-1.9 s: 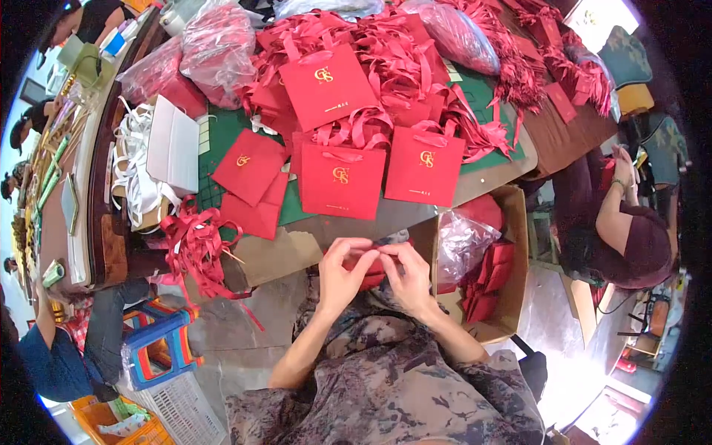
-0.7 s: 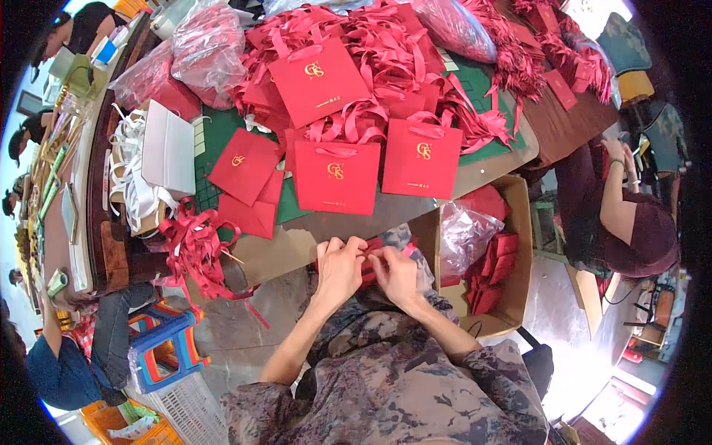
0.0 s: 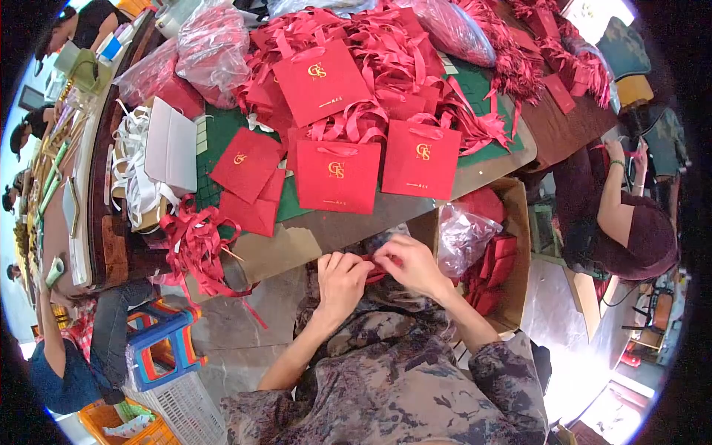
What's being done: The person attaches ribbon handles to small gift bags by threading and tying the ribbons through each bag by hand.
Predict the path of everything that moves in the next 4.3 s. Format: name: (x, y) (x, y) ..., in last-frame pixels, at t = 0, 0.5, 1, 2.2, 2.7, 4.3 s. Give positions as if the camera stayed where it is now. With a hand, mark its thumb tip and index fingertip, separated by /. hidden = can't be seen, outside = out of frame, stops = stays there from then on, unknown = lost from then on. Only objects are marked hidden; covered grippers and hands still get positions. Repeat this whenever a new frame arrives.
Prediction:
small red gift bag with gold logo: (373, 273) (373, 267) (347, 267) (347, 257) (345, 256) (341, 265)
red ribbon handle: (374, 264) (374, 250) (385, 256) (371, 236) (371, 234) (362, 273)
left hand: (366, 270)/(369, 267) (364, 271)/(368, 270) (331, 275)/(327, 257) (330, 261)/(332, 257) (329, 257)/(329, 255) (344, 260)/(335, 254)
right hand: (383, 258)/(382, 254) (376, 233)/(378, 232) (432, 236)/(438, 241) (346, 268)/(346, 261) (340, 260)/(346, 259) (343, 250)/(347, 245)

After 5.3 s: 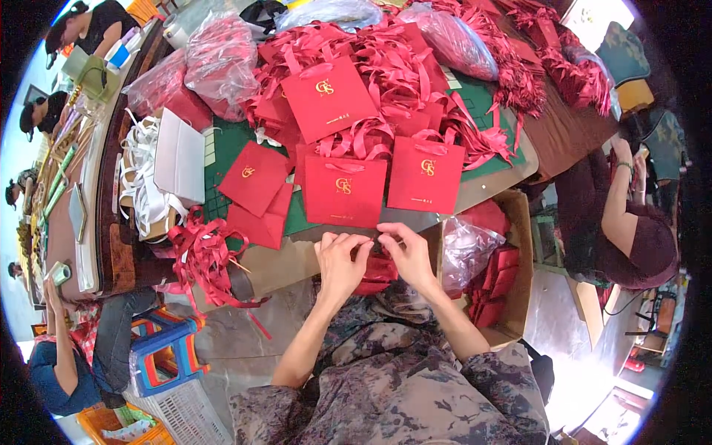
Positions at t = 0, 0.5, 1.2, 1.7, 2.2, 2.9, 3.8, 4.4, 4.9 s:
small red gift bag with gold logo: (373, 274) (371, 270) (373, 299) (358, 287) (350, 287) (373, 269) (368, 276) (376, 272) (380, 276)
red ribbon handle: (376, 247) (382, 239) (387, 232) (361, 221) (347, 244) (349, 235) (348, 239) (348, 239) (355, 242)
red ribbon handle: hidden hidden hidden hidden hidden hidden (387, 250) (381, 291) (379, 301)
left hand: (369, 244)/(366, 242) (361, 271)/(352, 245) (359, 291)/(360, 273) (345, 279)/(345, 262) (363, 304)/(351, 267) (348, 258)/(343, 252) (347, 265)/(348, 261) (365, 273)/(361, 272) (372, 265)/(369, 258)
right hand: (383, 236)/(383, 231) (389, 224)/(385, 225) (402, 207)/(399, 208) (395, 213)/(395, 199) (350, 274)/(358, 258) (431, 205)/(431, 199) (386, 263)/(383, 254) (402, 255)/(390, 255) (388, 271)/(390, 272)

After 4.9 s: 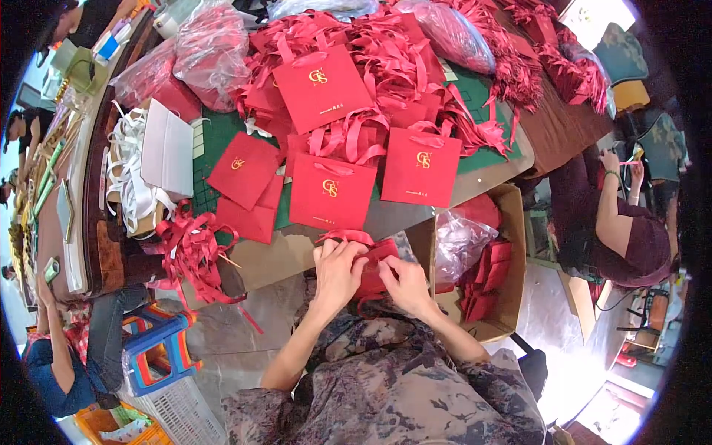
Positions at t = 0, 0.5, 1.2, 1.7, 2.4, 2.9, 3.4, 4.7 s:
small red gift bag with gold logo: (373, 270) (374, 271) (375, 267) (382, 272) (377, 270) (369, 261) (369, 259) (358, 256)
red ribbon handle: (347, 236) (347, 235) (349, 236) (357, 239) (347, 234) (339, 214) (341, 214) (339, 230)
red ribbon handle: (373, 296) (377, 266) (388, 272) (389, 285) (381, 227) (383, 216) (383, 214) (378, 228)
left hand: (364, 260)/(362, 252) (366, 259)/(368, 252) (374, 263)/(370, 256) (379, 269)/(380, 266) (373, 258)/(370, 255) (373, 241)/(368, 233) (372, 240)/(367, 232) (350, 274)/(349, 266)
right hand: (381, 265)/(383, 267) (382, 260)/(385, 262) (389, 260)/(394, 257) (389, 257)/(390, 255) (388, 209)/(387, 206) (381, 309)/(376, 302) (379, 288)/(375, 281) (358, 276)/(354, 265)

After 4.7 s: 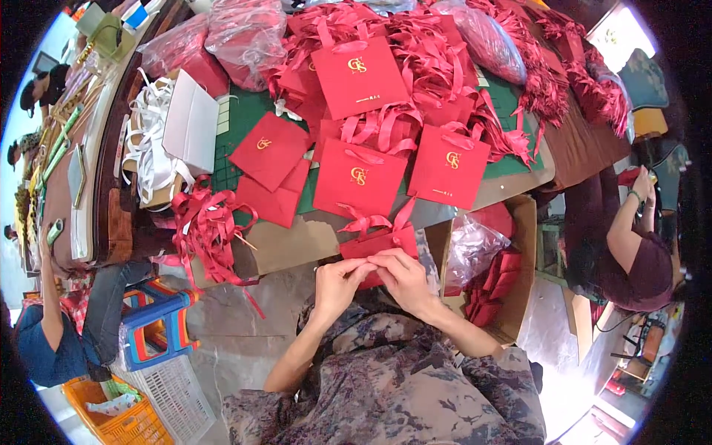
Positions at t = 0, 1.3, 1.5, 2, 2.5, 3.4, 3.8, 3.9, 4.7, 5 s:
small red gift bag with gold logo: (378, 249) (383, 253) (386, 250) (387, 246) (376, 270) (374, 283) (382, 275) (384, 275) (375, 274) (379, 276)
red ribbon handle: (400, 222) (398, 218) (398, 213) (396, 213) (400, 227) (414, 249) (405, 254) (406, 252) (382, 248) (388, 248)
left hand: (368, 266)/(367, 258) (354, 249)/(352, 245) (354, 250)/(351, 245) (353, 253)/(354, 246) (365, 267)/(366, 261) (340, 256)/(340, 245) (356, 248)/(356, 238) (359, 249)/(361, 238) (363, 261)/(353, 231) (363, 274)/(353, 246)
right hand: (376, 269)/(373, 258) (365, 256)/(371, 254) (364, 255)/(370, 254) (365, 256)/(368, 252) (378, 259)/(378, 254) (354, 256)/(356, 252) (420, 235)/(424, 240) (411, 232)/(419, 239) (391, 245)/(386, 242) (396, 229)/(391, 227)

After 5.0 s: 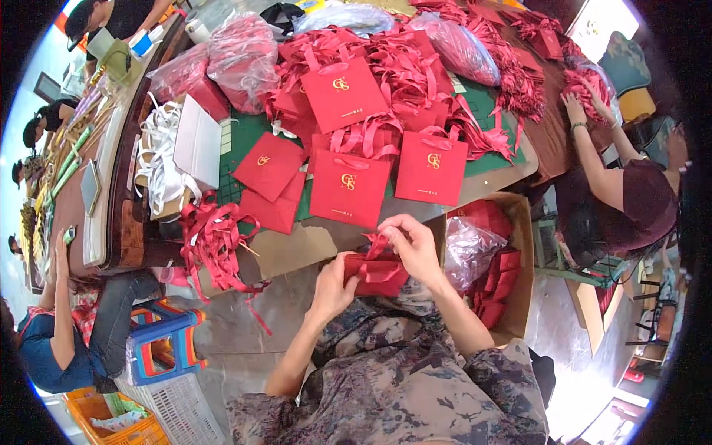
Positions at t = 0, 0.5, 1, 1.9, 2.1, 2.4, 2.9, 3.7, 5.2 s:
small red gift bag with gold logo: (375, 275) (388, 272) (434, 172) (419, 180) stops
small red gift bag with gold logo: (269, 166) (269, 166) (269, 166) (269, 166) (269, 166) (269, 166) (269, 166) (269, 166) (348, 277)
red ribbon handle: (378, 243) (394, 218) (445, 127) (425, 135) stops
red ribbon handle: hidden hidden hidden (475, 151) (477, 162) (408, 231) (348, 280) (356, 255) (362, 270)
left hand: (361, 276)/(350, 250) (373, 271)/(367, 241) (408, 172)/(389, 139) (410, 221)/(419, 203) (419, 221)/(421, 207) (397, 198)/(421, 206) (328, 227)/(338, 233) (349, 234)/(347, 229) (343, 264)/(338, 251)
right hand: (386, 227)/(382, 227) (424, 196)/(421, 187) (453, 180)/(455, 177) (473, 160)/(477, 158) (476, 167)/(479, 166) (412, 241)/(416, 234) (374, 285)/(375, 277) (363, 251)/(362, 247) (368, 271)/(367, 265)

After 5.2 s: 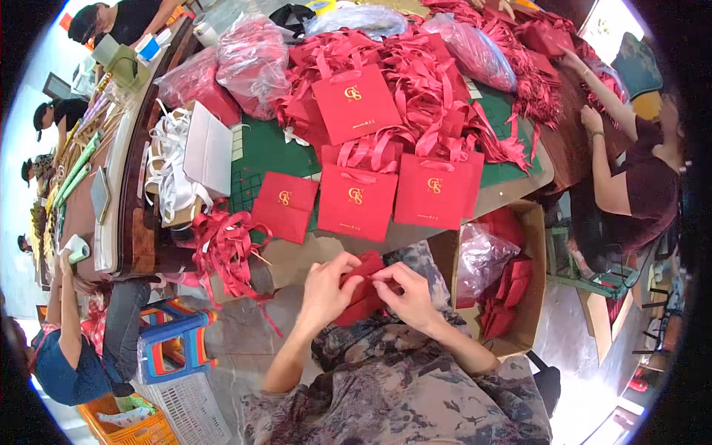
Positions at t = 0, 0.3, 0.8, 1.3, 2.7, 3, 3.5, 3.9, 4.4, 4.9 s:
small red gift bag with gold logo: (360, 289) (375, 287) (376, 279) (364, 285) (372, 278) (368, 279) (368, 279) (374, 276) (370, 277) (368, 279)
red ribbon handle: (374, 283) (379, 276) (379, 277) (399, 293) (413, 297) (408, 270) (401, 280) (411, 267) (396, 266) (396, 262)
left hand: (356, 276)/(351, 263) (370, 281)/(369, 269) (371, 277)/(372, 270) (390, 291)/(388, 285) (380, 272)/(379, 266) (401, 302)/(398, 288) (393, 305)/(401, 303) (369, 285)/(367, 270) (357, 280)/(361, 270) (357, 276)/(358, 272)
right hand: (380, 283)/(379, 277) (384, 278)/(386, 273) (387, 276)/(390, 268) (398, 273)/(395, 270) (421, 313)/(430, 313) (409, 280)/(409, 284) (406, 305)/(415, 285) (392, 297)/(391, 291) (370, 286)/(373, 281) (367, 288)/(370, 282)

